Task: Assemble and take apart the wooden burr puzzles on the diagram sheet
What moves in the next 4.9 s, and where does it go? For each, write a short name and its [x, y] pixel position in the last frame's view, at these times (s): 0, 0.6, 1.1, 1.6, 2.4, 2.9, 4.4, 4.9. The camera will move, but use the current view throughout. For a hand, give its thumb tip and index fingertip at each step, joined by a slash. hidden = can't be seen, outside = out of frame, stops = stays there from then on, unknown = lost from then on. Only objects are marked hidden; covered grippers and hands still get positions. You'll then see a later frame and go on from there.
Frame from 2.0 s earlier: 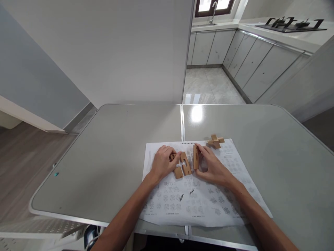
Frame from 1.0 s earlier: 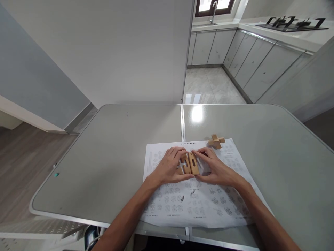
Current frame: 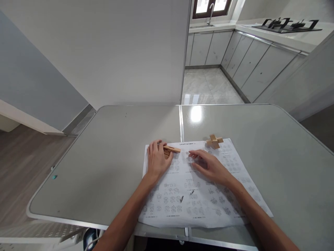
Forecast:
dark wooden slat with closed slot: [172, 149] [169, 148] [163, 146] [152, 143] [156, 144] stops
dark notched wooden slat: [167, 152] hidden hidden [150, 149] [154, 150] stops
pale notched wooden block: [214, 142] [214, 142] [214, 142] [214, 142] [186, 159] [186, 157] [192, 161] [193, 154]
pale notched wooden block: [215, 142] [215, 142] [215, 142] [214, 142] [184, 157] [186, 157] [182, 156] [182, 149]
pale notched wooden block: [213, 142] [213, 142] [213, 142] [213, 143] [187, 158] [186, 158] [183, 159] [177, 151]
left hand: [170, 152]/[168, 145] [176, 153]/[174, 146] [165, 148]/[165, 142] [173, 151]/[174, 144] [187, 159]/[188, 152] [192, 167]/[187, 149] [184, 155]/[185, 149] [178, 150]/[178, 145]
right hand: [194, 163]/[188, 154] [194, 163]/[188, 154] [195, 160]/[191, 153] [208, 145]/[212, 138] [191, 166]/[192, 168] [193, 160]/[193, 157] [188, 168]/[191, 152] [190, 162]/[194, 148]

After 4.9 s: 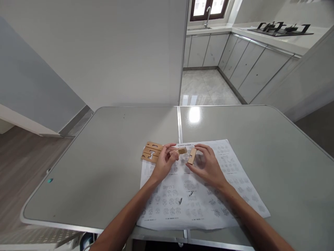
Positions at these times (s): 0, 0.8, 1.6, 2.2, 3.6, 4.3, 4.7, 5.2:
pale notched wooden block: [192, 155] [190, 162] [190, 162] [190, 162] [167, 167] [144, 169] stops
pale notched wooden block: [181, 151] [186, 158] [190, 154] [197, 161] [171, 165] [148, 165] stops
pale notched wooden block: [176, 153] [184, 160] [182, 158] [183, 159] [163, 169] [140, 173] stops
left hand: [177, 152]/[177, 146] [193, 172]/[185, 153] [190, 166]/[180, 150] [189, 168]/[184, 150] [173, 175]/[168, 157] [152, 170]/[140, 158] [134, 137]/[133, 138] [138, 136]/[138, 139]
right hand: [189, 163]/[193, 150] [195, 158]/[193, 155] [200, 155]/[196, 153] [199, 151]/[196, 153] [195, 157]/[191, 156] [195, 158]/[191, 158] stops

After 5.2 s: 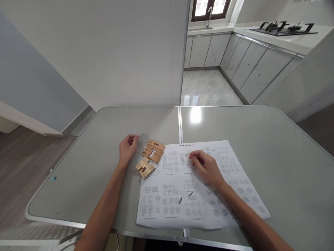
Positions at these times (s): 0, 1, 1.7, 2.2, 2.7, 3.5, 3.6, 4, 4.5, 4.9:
dark wooden slat with closed slot: [157, 144] [157, 144] [157, 144] [157, 144] [157, 144] [160, 144] [161, 144] [175, 150] [184, 156] [186, 156]
dark notched wooden slat: [154, 150] [154, 150] [154, 150] [154, 150] [154, 150] [157, 150] [159, 150] [173, 156] [184, 162] [187, 164]
dark notched wooden slat: [151, 156] [151, 156] [151, 156] [151, 156] [151, 156] [155, 157] [158, 157] [171, 164] [186, 171] [189, 174]
left hand: [138, 136]/[138, 139] [143, 138]/[142, 141] [146, 140]/[145, 141] [149, 151]/[154, 146] [142, 155]/[150, 146] [149, 157]/[155, 146] [152, 157]/[157, 147] [165, 165]/[170, 151] [178, 173]/[182, 156] [187, 176]/[180, 164]

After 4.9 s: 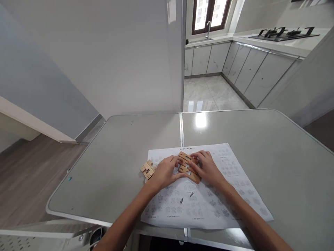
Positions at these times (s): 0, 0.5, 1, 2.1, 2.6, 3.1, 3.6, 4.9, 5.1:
dark wooden slat with closed slot: [187, 158] [193, 154] [196, 151] [192, 154] [189, 155] [189, 154] [188, 156] [203, 148] [203, 148]
dark notched wooden slat: [188, 166] [188, 167] [181, 154] [187, 154] [188, 154] [186, 151] [174, 145] [181, 155] [181, 157]
left hand: [188, 177]/[181, 165] [184, 167]/[183, 164] [184, 156]/[182, 159] [186, 159]/[189, 148] [184, 158]/[189, 149] [183, 157]/[181, 144] [175, 150]/[174, 145] [177, 153]/[178, 154] [178, 154]/[178, 153]
right hand: [191, 161]/[190, 159] [195, 156]/[196, 158] [198, 154]/[199, 158] [194, 156]/[192, 157] [190, 159]/[188, 158] [189, 160]/[188, 160] [189, 161]/[189, 163] [205, 148]/[205, 153] [205, 148]/[205, 153]

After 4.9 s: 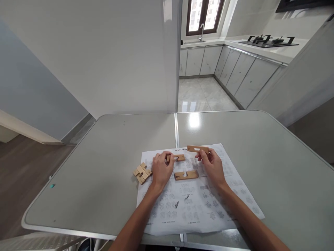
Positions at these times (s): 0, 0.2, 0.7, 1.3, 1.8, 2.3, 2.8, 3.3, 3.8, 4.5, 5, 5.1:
dark wooden slat with closed slot: [198, 149] [198, 149] [198, 148] [197, 148] [196, 147] [193, 148] [192, 149] [191, 149] [190, 150] [185, 157] stops
dark notched wooden slat: [186, 176] [186, 176] [189, 173] [185, 169] [186, 162] [187, 153] stops
left hand: [172, 155]/[173, 156] [173, 157]/[173, 155] [193, 181]/[187, 175] [191, 177]/[183, 168] [184, 163]/[183, 165] [181, 156]/[182, 162] [181, 156]/[181, 162] [179, 156]/[180, 162] [178, 156]/[180, 162] [184, 158]/[185, 164] stops
right hand: [200, 150]/[200, 155] [200, 149]/[200, 155] [201, 149]/[201, 154] [202, 149]/[200, 152] [200, 149]/[198, 153] [194, 154]/[195, 156] [196, 157]/[191, 146] [196, 158]/[191, 146] [194, 159]/[191, 147] [190, 164]/[185, 154] [192, 162]/[186, 154] [193, 162]/[187, 153]

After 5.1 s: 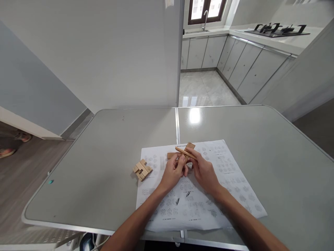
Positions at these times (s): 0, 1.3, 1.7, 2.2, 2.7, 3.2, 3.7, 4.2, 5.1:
dark wooden slat with closed slot: [186, 153] [188, 152] [188, 152] [187, 152] [187, 152] [187, 152] [198, 143] [199, 144] [191, 151]
dark notched wooden slat: [187, 152] [188, 155] [188, 155] [188, 154] [187, 153] [188, 153] [196, 147] [197, 149] [189, 154]
left hand: [187, 155]/[187, 161] [186, 156]/[188, 159] [185, 156]/[188, 158] [185, 156]/[188, 158] [185, 155]/[188, 159] [184, 156]/[188, 158] [180, 159]/[177, 153] [180, 156]/[179, 158] [174, 149]/[179, 147]
right hand: [194, 158]/[188, 149] [194, 160]/[187, 151] [194, 160]/[187, 152] [194, 160]/[186, 151] [193, 159]/[186, 151] [193, 158]/[187, 150] [202, 149]/[198, 141] [203, 148]/[198, 141] [195, 153]/[191, 151]

